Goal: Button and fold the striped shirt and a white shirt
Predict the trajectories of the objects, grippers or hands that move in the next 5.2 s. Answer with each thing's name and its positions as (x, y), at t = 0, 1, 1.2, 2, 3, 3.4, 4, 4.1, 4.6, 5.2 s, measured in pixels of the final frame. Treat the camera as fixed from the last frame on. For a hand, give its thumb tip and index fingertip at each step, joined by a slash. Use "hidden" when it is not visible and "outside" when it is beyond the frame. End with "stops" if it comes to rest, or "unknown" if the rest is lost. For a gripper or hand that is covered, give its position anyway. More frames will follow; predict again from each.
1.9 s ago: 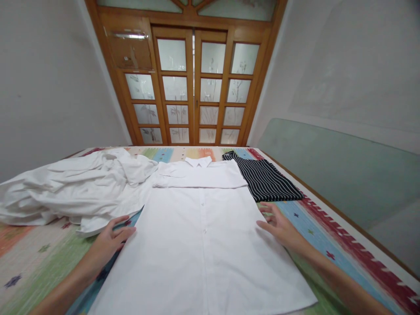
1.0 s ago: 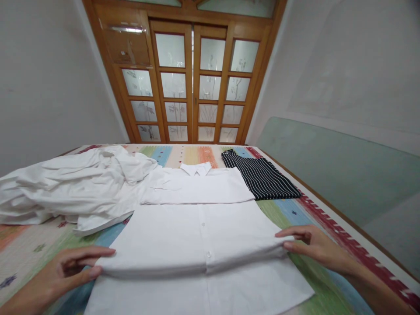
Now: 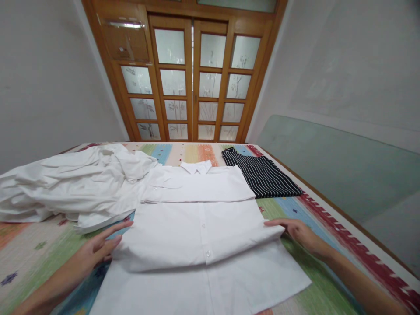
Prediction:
white button-up collared shirt: (203, 229) (202, 223) (201, 226) (200, 232) (203, 242) (203, 241) (202, 241) (203, 242) stops
left hand: (123, 238)/(132, 225) (136, 211)/(134, 215) (135, 215)/(132, 219) (140, 213)/(134, 217) (143, 205)/(137, 202) (151, 208)/(140, 214) (143, 212)/(133, 214) (142, 213)/(133, 213) (140, 219)/(135, 219) (119, 262)/(126, 242)
right hand: (281, 225)/(265, 223) (262, 201)/(262, 203) (262, 205)/(262, 207) (252, 201)/(253, 204) (258, 211)/(258, 214) (258, 211)/(257, 213) (259, 208)/(257, 211) (258, 208)/(256, 209) (257, 213)/(254, 210) (271, 234)/(269, 228)

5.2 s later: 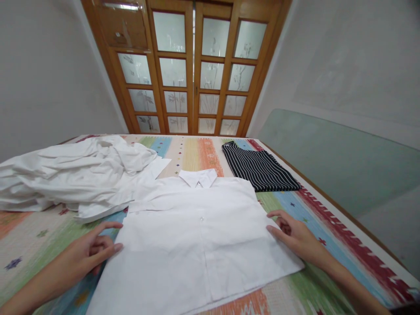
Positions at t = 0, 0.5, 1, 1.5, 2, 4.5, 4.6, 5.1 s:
white button-up collared shirt: (201, 236) (201, 231) (198, 213) (198, 213) (198, 213) (198, 219) stops
left hand: (119, 251)/(126, 232) (118, 235)/(123, 231) (132, 200)/(132, 198) (138, 205)/(138, 192) (143, 195)/(136, 191) (114, 261)/(98, 271) (117, 261)/(101, 272) (120, 259)/(108, 262)
right hand: (268, 226)/(266, 221) (270, 214)/(267, 215) (259, 193)/(256, 189) (256, 195)/(254, 193) (250, 190)/(249, 186) (271, 243)/(283, 248) (271, 244)/(284, 248) (271, 237)/(274, 233)

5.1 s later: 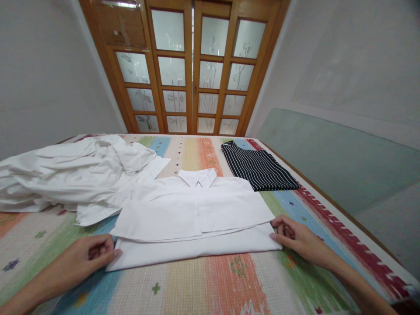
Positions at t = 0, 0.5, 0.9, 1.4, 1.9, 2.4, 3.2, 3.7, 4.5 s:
left hand: (120, 258)/(107, 262) (118, 231)/(128, 221) (122, 215)/(128, 213) (130, 184)/(118, 196) (139, 181)/(136, 183) (181, 212)/(183, 198) (160, 241)/(166, 213) (169, 241)/(173, 215) (204, 243)/(209, 218)
right hand: (270, 236)/(273, 232) (268, 213)/(263, 212) (267, 208)/(262, 208) (258, 176)/(257, 178) (251, 172)/(249, 171) (214, 209)/(209, 194) (241, 234)/(240, 208) (225, 220)/(221, 200) (191, 185)/(196, 175)

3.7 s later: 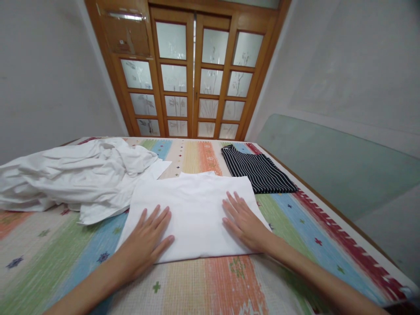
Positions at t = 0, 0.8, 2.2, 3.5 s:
left hand: (170, 240)/(174, 216) (204, 243)/(208, 218) (204, 243)/(209, 219) (211, 262)/(212, 258)
right hand: (225, 220)/(221, 202) (191, 187)/(197, 177) (208, 174)/(206, 170) (195, 187)/(192, 173)

